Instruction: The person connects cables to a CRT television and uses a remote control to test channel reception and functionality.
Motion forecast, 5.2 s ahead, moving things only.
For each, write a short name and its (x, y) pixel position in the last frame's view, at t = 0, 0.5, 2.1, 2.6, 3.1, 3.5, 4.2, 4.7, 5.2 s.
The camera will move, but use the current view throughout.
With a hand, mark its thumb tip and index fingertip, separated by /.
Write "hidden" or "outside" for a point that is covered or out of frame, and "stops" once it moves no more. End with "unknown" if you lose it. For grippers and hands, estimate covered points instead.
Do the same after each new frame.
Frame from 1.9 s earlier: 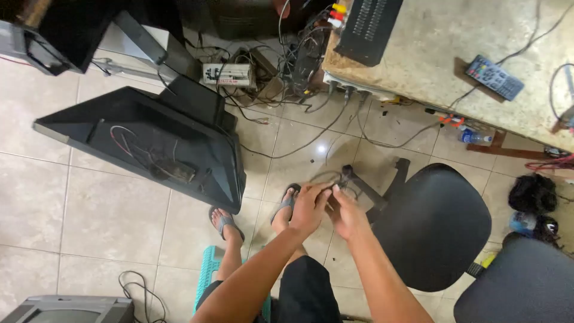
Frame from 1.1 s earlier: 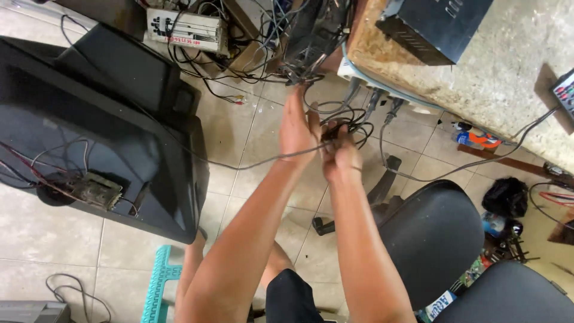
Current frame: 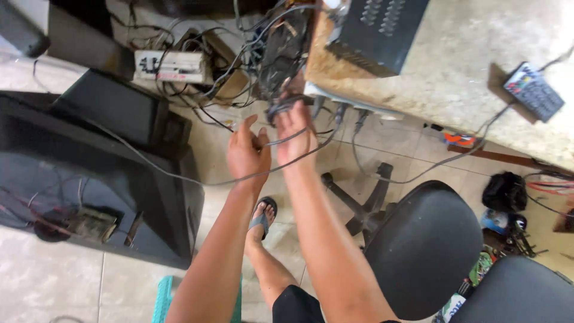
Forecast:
soldering iron with coiled black cord: (289, 108) (286, 110) (272, 120) stops
black power cable with plug: hidden hidden (246, 170) (256, 170) (237, 192) (242, 203) (262, 189) (206, 188) (242, 182)
long black power cord: (220, 183) (220, 183) (232, 188) (240, 182) (217, 205) (222, 215) (202, 206) (192, 198) (225, 198)
left hand: (262, 131)/(258, 117) (271, 145)/(261, 129) unknown
right hand: (300, 103)/(297, 99) (286, 91)/(286, 93) (247, 181)/(246, 181) (252, 177)/(253, 171) (233, 201)/(237, 193) (248, 212)/(242, 205) (236, 200)/(240, 193) (241, 195)/(237, 185) (232, 184)/(232, 184)

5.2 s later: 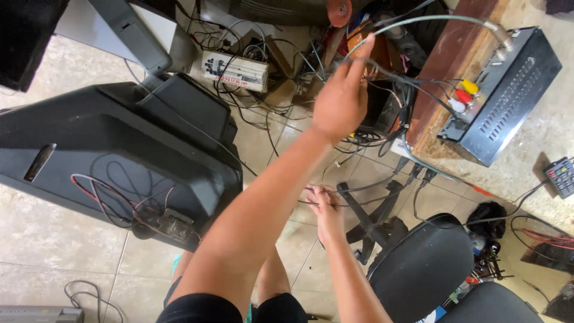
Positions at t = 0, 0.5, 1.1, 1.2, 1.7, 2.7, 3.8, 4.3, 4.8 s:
black power cable with plug: (327, 190) (324, 186) (326, 187) (346, 186) (312, 181) (317, 190) (314, 167) (324, 149) (316, 141)
long black power cord: (314, 204) (311, 202) (311, 200) (332, 202) (303, 188) (314, 210) (301, 185) (319, 204) (309, 184)
left hand: (362, 84)/(369, 42) (378, 74)/(390, 70) (360, 117)/(376, 97) (361, 142)/(376, 117) (380, 170)/(383, 146) (349, 81)/(358, 68) (330, 85)/(324, 87) (304, 110)/(305, 110) (303, 149)/(308, 127)
right hand: (318, 190)/(316, 189) (320, 187)/(316, 185) (318, 186)/(317, 184) (322, 195)/(316, 191) (324, 200)/(317, 194) (319, 191)/(311, 188) (318, 167)/(311, 164) (290, 186)/(284, 185) (312, 150)/(312, 142)

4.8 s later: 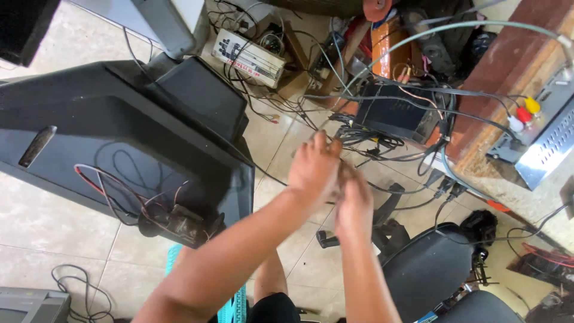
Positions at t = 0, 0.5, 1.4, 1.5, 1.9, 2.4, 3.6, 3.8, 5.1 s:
copper and black speaker wire: (422, 100) (422, 100) (441, 168) (442, 171) (414, 167) (392, 131) hidden hidden hidden
black power cable with plug: (345, 160) (328, 128) (369, 160) (372, 161) (388, 175) (396, 152) (407, 155) (416, 155) (413, 155)
left hand: (330, 167)/(336, 143) (318, 132)/(316, 128) (309, 118)/(309, 117) (314, 114)/(313, 112) (385, 187)/(404, 167) (400, 144)/(409, 140) (405, 164)/(412, 151) (415, 157)/(414, 151) (408, 161)/(407, 156)
right hand: (342, 171)/(340, 160) (345, 130)/(346, 120) (431, 180)/(426, 172) (436, 182)/(426, 174) (412, 182)/(420, 164) (424, 212)/(433, 204) (443, 150)/(434, 147) (443, 150)/(434, 149) (436, 184)/(428, 184)

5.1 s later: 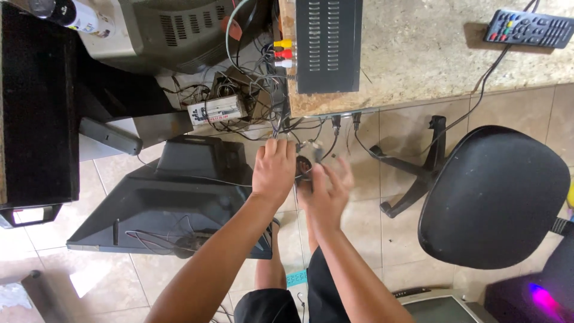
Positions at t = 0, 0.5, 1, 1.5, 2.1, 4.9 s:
white box with red lettering: (216, 111) (216, 111) (216, 111) (216, 111) (216, 111) (184, 104)
black power cable with plug: (296, 145) (295, 139) (292, 138) (292, 143) (270, 144) hidden
left hand: (293, 152)/(290, 148) (296, 145)/(289, 144) (292, 143)/(287, 141) (294, 145)/(288, 146) (273, 147)/(270, 152) unknown
right hand: (317, 164)/(317, 165) (353, 137)/(353, 137) (350, 133)/(351, 132) (350, 136)/(355, 133) (338, 206)/(340, 200) (181, 120)/(180, 117)

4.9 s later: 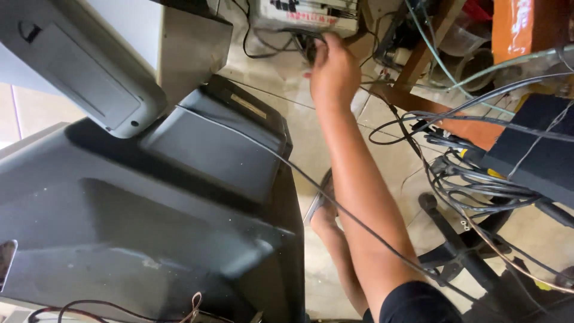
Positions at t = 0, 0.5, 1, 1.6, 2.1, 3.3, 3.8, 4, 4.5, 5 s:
white box with red lettering: (307, 15) (315, 10) (254, 48) stops
copper and black speaker wire: (466, 220) (466, 220) (466, 220) (395, 206) (404, 215) outside outside outside hidden outside
right hand: (322, 47)/(319, 38) (349, 40)/outside (314, 288)/(311, 276) (346, 294)/(344, 284) (349, 297)/(345, 285) unknown

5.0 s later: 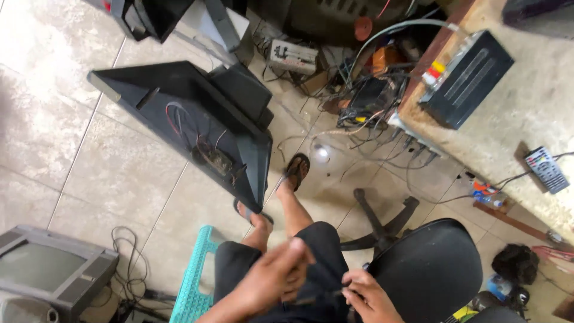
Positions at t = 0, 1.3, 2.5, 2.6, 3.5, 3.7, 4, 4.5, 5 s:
black television back cover: (197, 126) (197, 126) (260, 153) (258, 154) (298, 145) stops
copper and black speaker wire: (323, 292) (392, 162) (297, 128) (296, 126) (296, 139) (295, 147) (318, 127) (353, 95) (317, 104)
left hand: (296, 242)/(309, 264) (292, 146)/(287, 144) (276, 180)/(255, 178) (273, 186)/(248, 178) (273, 184)/(262, 165) (293, 161)/(294, 157) unknown
right hand: (346, 297)/(345, 297) (394, 159)/(399, 154) (291, 143)/(285, 141) (291, 139)/(286, 137) (287, 160)/(282, 160) (301, 177)/(298, 175) (321, 147)/(315, 145) (313, 125)/(309, 124) (309, 110)/(307, 109)

